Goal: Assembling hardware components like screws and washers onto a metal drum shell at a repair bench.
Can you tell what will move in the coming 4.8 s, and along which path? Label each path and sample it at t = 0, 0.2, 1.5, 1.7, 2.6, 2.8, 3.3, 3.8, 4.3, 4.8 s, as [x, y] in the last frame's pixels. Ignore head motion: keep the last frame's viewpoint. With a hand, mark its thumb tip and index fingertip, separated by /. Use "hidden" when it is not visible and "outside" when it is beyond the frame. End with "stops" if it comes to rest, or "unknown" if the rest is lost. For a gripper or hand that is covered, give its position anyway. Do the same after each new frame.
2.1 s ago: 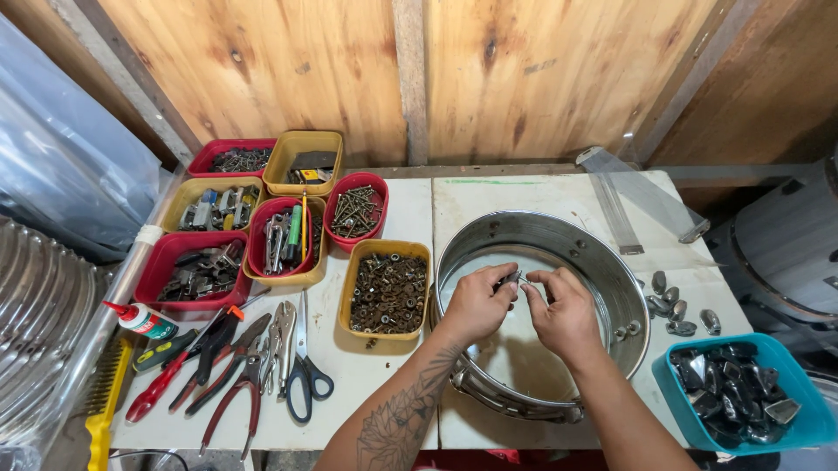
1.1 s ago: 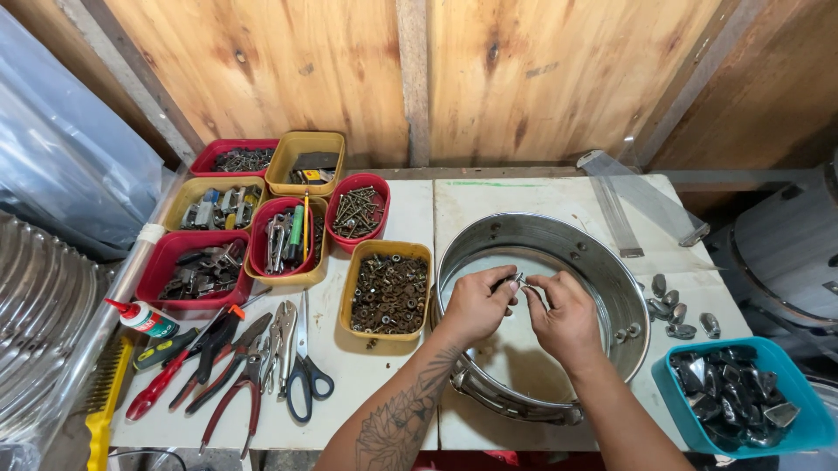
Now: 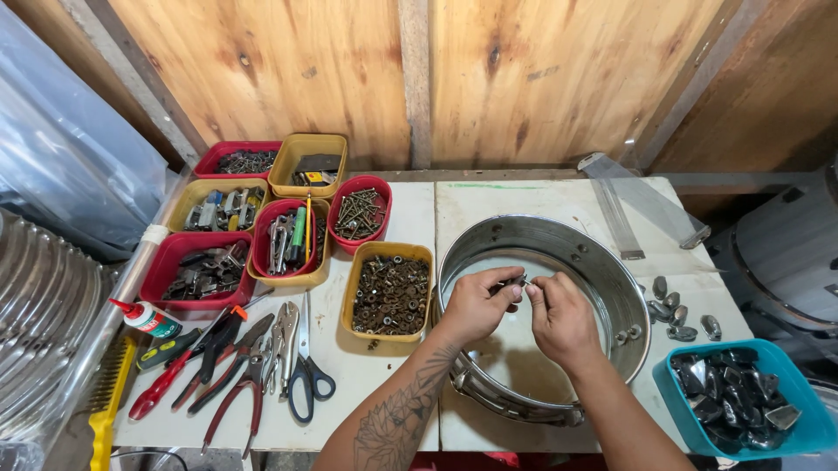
small screw with washer: [526, 284] [529, 283] [540, 285] [532, 286] [521, 293] [521, 293] [519, 293] [515, 299] stops
left hand: [517, 288]/[520, 271] [518, 291]/[521, 272] [510, 295]/[514, 270] [514, 283]/[507, 266] [515, 277]/[507, 258] [517, 279]/[510, 258] [515, 279]/[508, 259] [514, 275]/[504, 258] [517, 278]/[505, 261] [522, 285]/[513, 266]
right hand: [533, 286]/[532, 284] [536, 284]/[534, 289] [539, 287]/[534, 277] [538, 287]/[531, 281] [526, 297]/[521, 289] [527, 296]/[523, 289] [524, 298]/[521, 289] [521, 302]/[518, 293] [519, 303]/[518, 299] [519, 295]/[523, 318]

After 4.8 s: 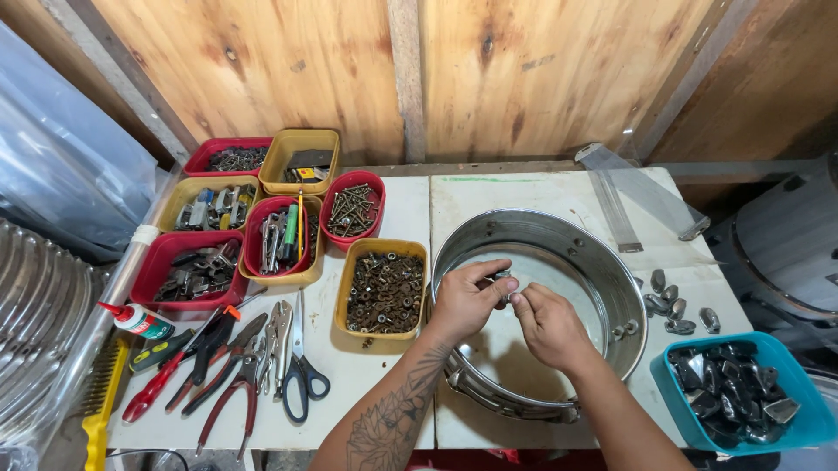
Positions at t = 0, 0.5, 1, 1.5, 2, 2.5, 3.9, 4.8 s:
small screw with washer: [509, 298] [509, 303] [504, 301] [509, 301] [506, 302] [506, 302] [526, 290] [534, 290]
left hand: [516, 281]/[507, 261] [512, 277]/[503, 262] [504, 273]/[496, 262] [513, 281]/[503, 269] [508, 277]/[501, 267] [506, 279]/[502, 264] [495, 284]/[505, 281] [488, 287]/[499, 298]
right hand: [513, 291]/[517, 314] [516, 293]/[516, 312] [512, 300]/[510, 309] [516, 299]/[524, 322] [516, 300]/[515, 312] [514, 300]/[511, 304] [530, 293]/[527, 281] [535, 291]/[535, 284]

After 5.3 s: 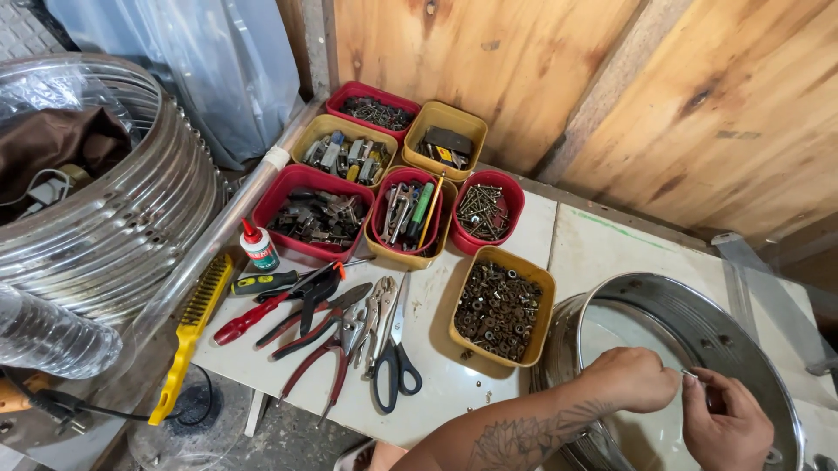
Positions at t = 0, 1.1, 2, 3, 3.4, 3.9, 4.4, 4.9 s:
chrome drum lug: hidden [665, 347] [662, 350] [667, 353] [669, 357] [659, 353] [668, 358] [684, 371]
small screw with washer: [689, 374] [667, 373] [670, 381] [665, 382] stops
left hand: [675, 368]/[657, 379] [679, 364]/[675, 334] [667, 363]/[668, 332] [670, 367]/[671, 337] [672, 370]/[674, 342] [663, 364]/[660, 335] [671, 372]/[669, 334] [691, 390]/[693, 352]
right hand: [694, 375]/[696, 371] [668, 384]/[671, 374] [673, 388]/[677, 381] [674, 387]/[671, 385] [673, 386]/[660, 397] [676, 388]/[668, 387] [670, 389]/[659, 398] [673, 386]/[659, 401]

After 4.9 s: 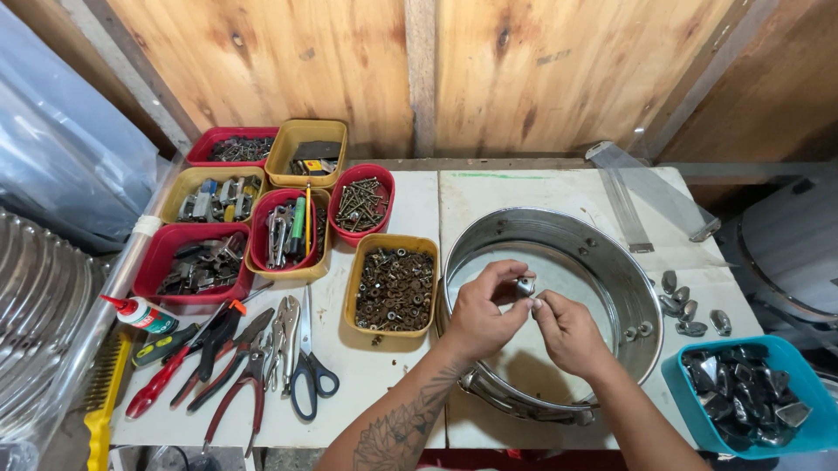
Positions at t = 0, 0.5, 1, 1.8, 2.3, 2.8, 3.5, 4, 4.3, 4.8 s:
chrome drum lug: [522, 287] [541, 305] [532, 314] [533, 281] [535, 302] [533, 280] [505, 271] [514, 293] [511, 294] [503, 293]
small screw with washer: [533, 300] hidden hidden hidden hidden hidden [516, 299] [515, 314] stops
left hand: [532, 301]/[525, 267] [530, 293]/[518, 282] [527, 318]/[534, 309] [537, 302]/[533, 266] [525, 323]/[529, 320] [538, 285]/[531, 283] [516, 276]/[508, 270] [522, 293]/[514, 286] [518, 292]/[515, 280] [499, 283]/[510, 267]
right hand: [541, 301]/[536, 319] [563, 290]/[553, 304] [548, 298]/[542, 309] [551, 295]/[541, 315] [558, 291]/[546, 313] [549, 297]/[539, 319] [547, 301]/[530, 303] [522, 316]/[514, 317] [524, 315]/[519, 320] [546, 312]/[530, 310]

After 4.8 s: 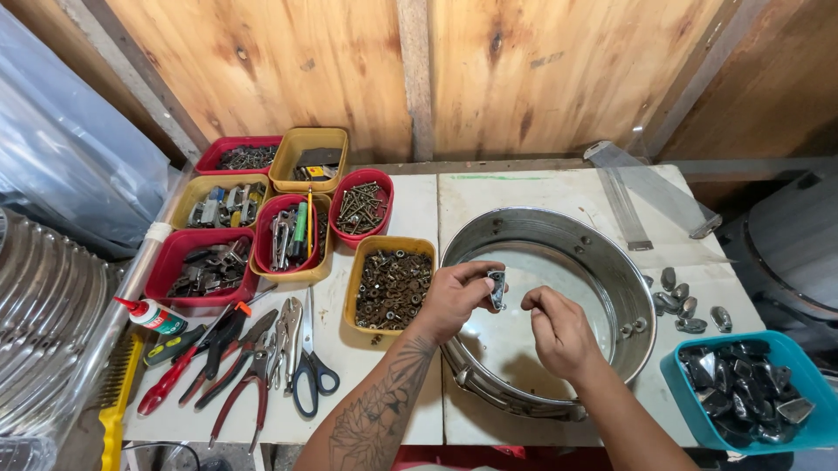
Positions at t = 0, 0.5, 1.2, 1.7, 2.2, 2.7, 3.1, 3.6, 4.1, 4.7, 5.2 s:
chrome drum lug: [495, 289] [500, 286] [501, 291] [511, 295] [515, 296] [509, 291] [508, 296] [498, 299] [477, 304] [467, 349] [469, 352]
small screw with washer: [509, 309] [509, 308] [505, 312] [521, 298] [528, 292] [525, 298] [518, 304] [513, 308] [512, 315] [513, 362] [515, 363]
left hand: [491, 280]/[502, 263] [507, 292]/[504, 269] [507, 288]/[507, 277] [512, 285]/[515, 290] [516, 295]/[515, 303] [516, 305]/[515, 287] [514, 278]/[500, 295] [507, 275]/[503, 289] [510, 311]/[501, 301] [502, 357]/[512, 354] [510, 364]/[509, 360]
right hand: [537, 307]/[523, 306] [521, 307]/[516, 318] [510, 319]/[513, 321] [525, 302]/[522, 305] [530, 296]/[530, 291] [531, 300]/[527, 302] [533, 303]/[524, 313] [525, 307]/[522, 314] [516, 315]/[512, 310] [520, 369]/[522, 352] [515, 369]/[522, 358]

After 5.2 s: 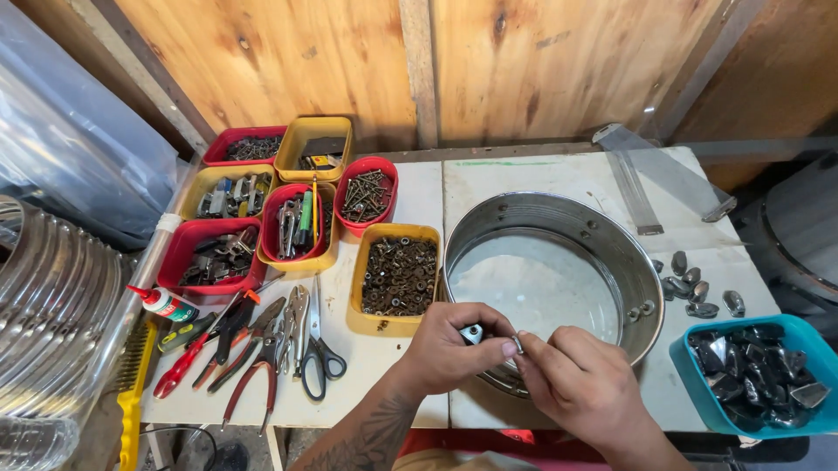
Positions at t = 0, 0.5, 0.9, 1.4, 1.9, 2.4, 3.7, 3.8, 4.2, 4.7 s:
chrome drum lug: [471, 334] [457, 318] [449, 321] [363, 323] [351, 371] hidden hidden hidden hidden hidden
small screw with washer: [517, 344] hidden hidden hidden [403, 360] [402, 347] stops
left hand: [513, 345]/[512, 341] [488, 318]/[488, 320] [478, 320]/[477, 316] [394, 316]/[395, 311] [363, 372]/[366, 362] [381, 352]/[387, 349] [385, 363]/[382, 360] [383, 363]/[385, 355] [385, 365]/[390, 355] [388, 367]/[383, 359]
right hand: [518, 349]/[524, 339] [558, 306]/[534, 296] [552, 298]/[525, 286] [459, 351]/[447, 342] [397, 363]/[395, 363] [404, 348]/[405, 342] [403, 351]/[411, 345] stops

